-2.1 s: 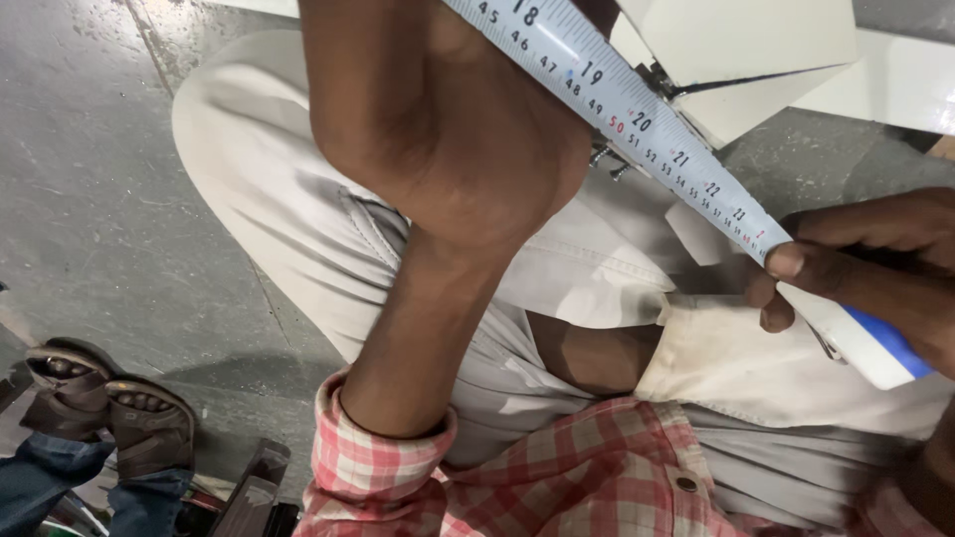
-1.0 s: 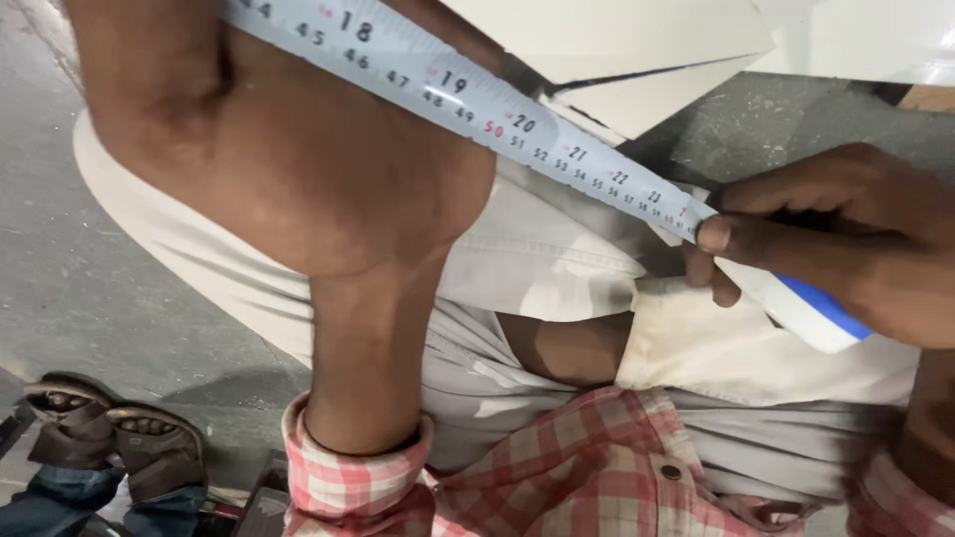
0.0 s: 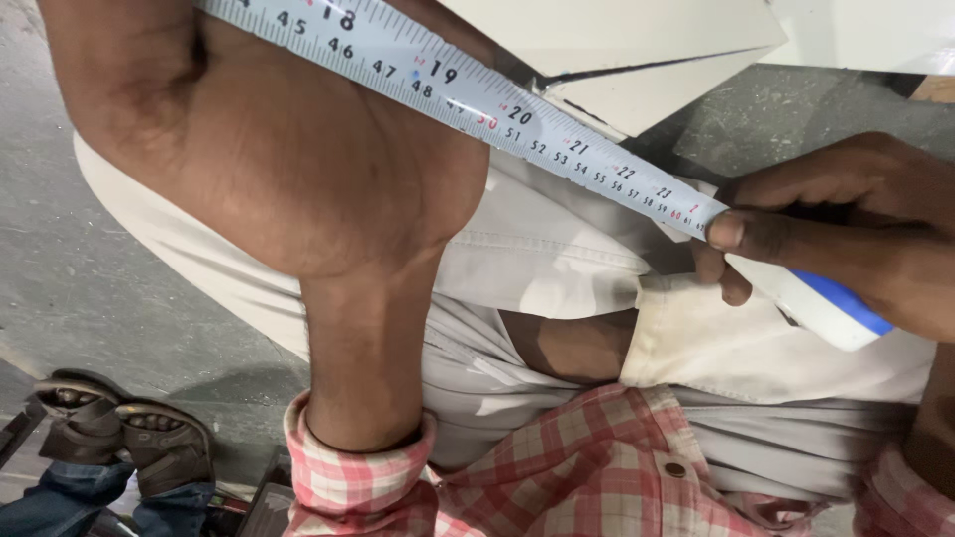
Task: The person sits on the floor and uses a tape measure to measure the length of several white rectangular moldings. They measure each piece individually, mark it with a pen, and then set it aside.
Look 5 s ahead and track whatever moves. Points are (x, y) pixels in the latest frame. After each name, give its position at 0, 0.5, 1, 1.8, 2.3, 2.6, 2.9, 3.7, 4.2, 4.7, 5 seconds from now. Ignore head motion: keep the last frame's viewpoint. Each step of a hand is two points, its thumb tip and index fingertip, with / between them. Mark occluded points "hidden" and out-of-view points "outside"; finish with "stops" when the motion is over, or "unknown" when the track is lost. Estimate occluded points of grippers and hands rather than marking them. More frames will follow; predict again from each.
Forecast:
blue and white tape measure: (825, 304) (817, 306) (830, 306) (820, 312) (821, 313) (814, 317) (809, 296) (754, 259) (786, 188) (741, 180) (735, 176)
white molding with mitered corners: (642, 52) (631, 57) (632, 55) (631, 65) (627, 67) (617, 73) (609, 26) outside outside (326, 217) outside
left hand: outside/(297, 63) (140, 11)/(290, 76) (180, 6)/(324, 80) (193, 15)/(344, 93) outside/(329, 86) outside/(320, 74) outside outside outside outside outside
right hand: (705, 233)/(723, 274) (709, 235)/(721, 268) (724, 229)/(732, 257) (728, 234)/(733, 262) (722, 231)/(727, 263) (718, 234)/(725, 269) (705, 206)/(707, 245) (698, 195)/(683, 203) (803, 85)/(753, 127) (723, 94)/(704, 115) (718, 93)/(696, 116)

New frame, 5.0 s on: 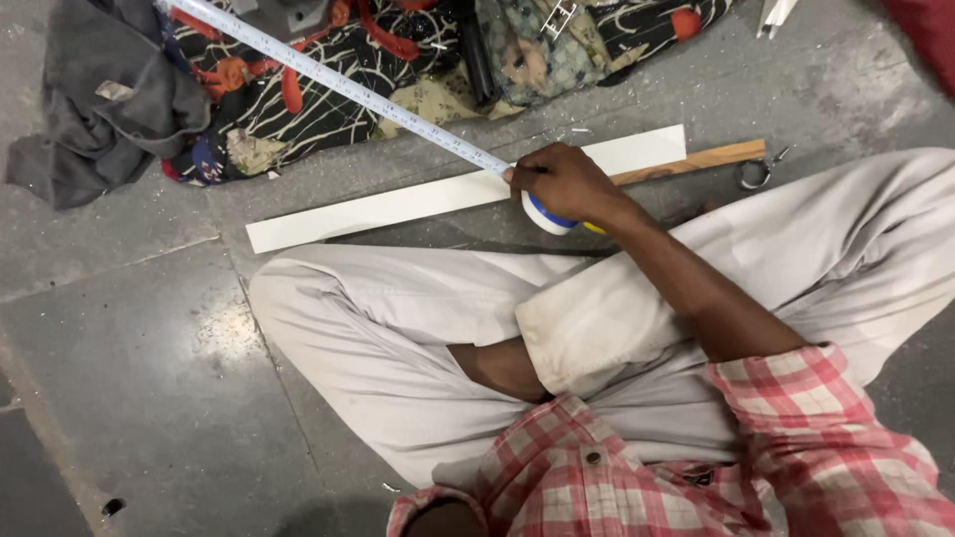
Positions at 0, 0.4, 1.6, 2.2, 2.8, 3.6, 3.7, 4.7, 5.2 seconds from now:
blue and white tape measure: (548, 212) (547, 213) (544, 214) (540, 215) (542, 218) (546, 209) (546, 210) (533, 218) (466, 245)
white molding with mitered corners: (315, 219) (254, 368) (305, 119) stops
left hand: (461, 445)/(447, 323) (398, 398)/(360, 312) (416, 224)/(375, 181) (400, 150)/(397, 146) (294, 157)/(297, 154) (419, 164)/(427, 151) (424, 159)/(433, 153) (418, 151)/(435, 159) (457, 174)/(467, 193)
right hand: (508, 175)/(517, 193) (511, 178)/(517, 200) (501, 176)/(515, 199) (502, 184)/(513, 202) (503, 191)/(517, 207) (507, 178)/(523, 193) (508, 177)/(520, 192) (492, 187)/(508, 204) (693, 47)/(710, 36)

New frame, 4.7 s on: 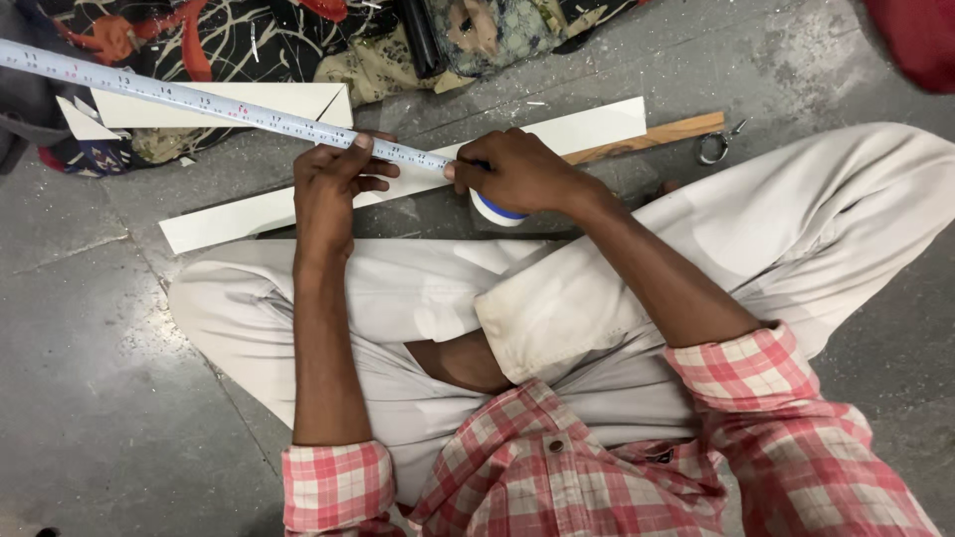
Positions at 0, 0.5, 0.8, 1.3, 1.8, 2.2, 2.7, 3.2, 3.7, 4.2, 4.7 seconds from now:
blue and white tape measure: (497, 206) (425, 237) (413, 235) (396, 240) (380, 225) (370, 220) (371, 219) (370, 218) (369, 217) (363, 218) (374, 218)
small triangular white offcut: hidden hidden hidden outside (293, 65) (295, 69) (307, 66) (313, 71) (326, 70) (331, 73) (426, 41)
left hand: (365, 133)/(387, 142) (410, 159)/(423, 180) (394, 157)/(407, 170) (371, 167)/(388, 173) (342, 184)/(360, 183) (338, 181)/(357, 182) (339, 183)/(356, 181) (338, 184)/(355, 180) (334, 181)/(354, 180) (332, 179)/(349, 183) (340, 176)/(353, 172)
right hand: (451, 172)/(470, 189) (668, 13)/(686, 0) unknown

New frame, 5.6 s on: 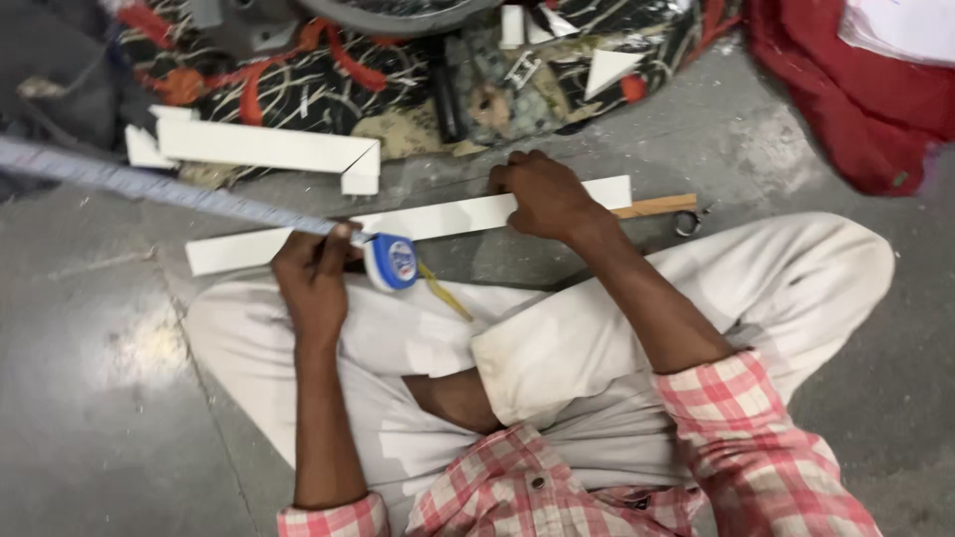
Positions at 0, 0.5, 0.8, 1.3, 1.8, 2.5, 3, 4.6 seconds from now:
blue and white tape measure: (391, 261) (413, 257) (416, 248) (519, 258) (507, 260) (460, 194) (421, 174) (411, 190)
left hand: (343, 228)/(351, 226) (375, 247)/(379, 241) (388, 238)/(393, 237) (326, 221)/(334, 222) (358, 226)/(363, 223) (370, 223)/(381, 219) (372, 210)/(388, 218) (355, 206)/(363, 202)
right hand: (519, 220)/(499, 196) (407, 285)/(398, 219) (409, 268)/(407, 242) (501, 259)/(515, 257) (489, 257)/(499, 259) (436, 182)/(442, 183) (372, 151)/(390, 147) (375, 167)/(383, 166)

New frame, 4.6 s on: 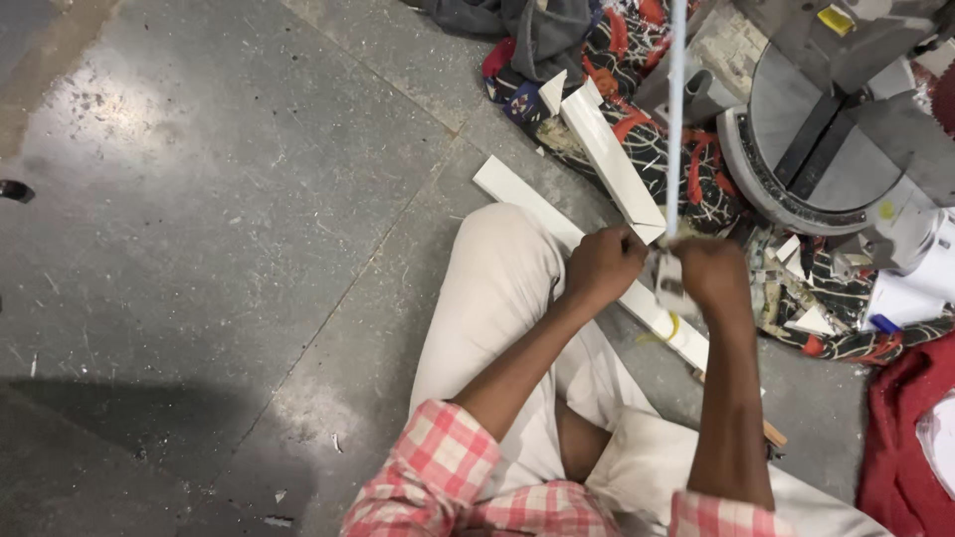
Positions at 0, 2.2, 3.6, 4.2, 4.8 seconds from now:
blue and white tape measure: (673, 283) (651, 437) (712, 460) (775, 473) (755, 473)
short white profile block with black stains: hidden hidden (670, 323) (663, 300) (659, 276)
right hand: (681, 248)/(672, 249) (657, 414)/(647, 428) (708, 435)/(692, 441) (759, 450)/(757, 447) (740, 449)/(740, 446)

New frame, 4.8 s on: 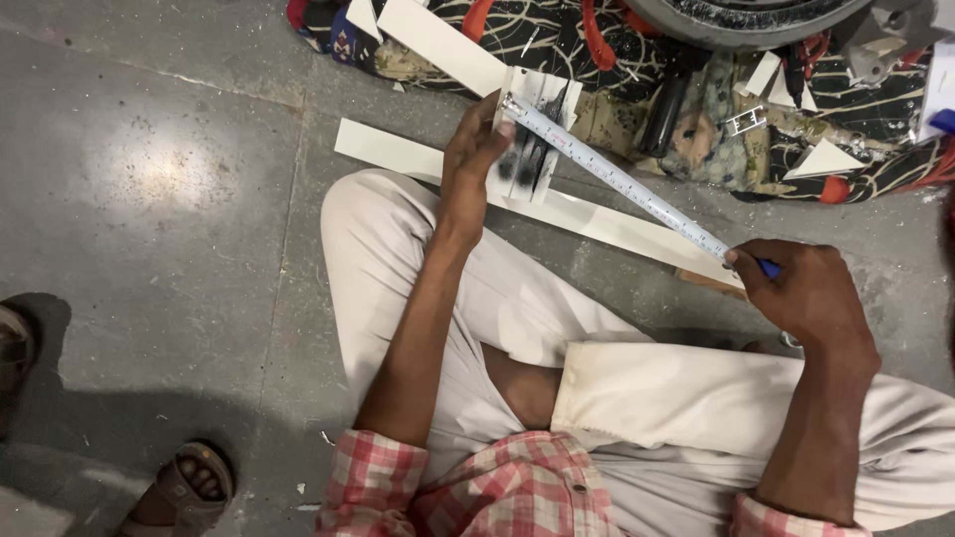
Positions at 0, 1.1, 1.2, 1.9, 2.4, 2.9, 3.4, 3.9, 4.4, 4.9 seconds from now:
blue and white tape measure: (760, 272) (699, 275) (697, 278) (703, 291) (706, 314) (664, 299) (668, 299) (673, 299) (738, 296) (668, 259)
short white profile block with black stains: (533, 137) (590, 213) (586, 210) (578, 223) (560, 238) (590, 266) (591, 269) (567, 271) (541, 221) (595, 227)
left hand: (509, 131)/(504, 93) (570, 183)/(577, 186) (564, 180)/(582, 183) (577, 170)/(609, 178) (559, 191)/(558, 208) (593, 255)/(626, 223) (597, 238)/(601, 215) (576, 254)/(583, 204) (538, 154)/(557, 172) (613, 229)/(592, 176)
right hand: (733, 256)/(737, 252) (680, 264)/(678, 261) (677, 265)/(676, 262) (681, 280)/(682, 280) (676, 294)/(674, 292) (638, 289)/(641, 289) (640, 291)/(643, 287) (671, 267)/(662, 265) (708, 267)/(710, 276) (646, 243)/(647, 242)

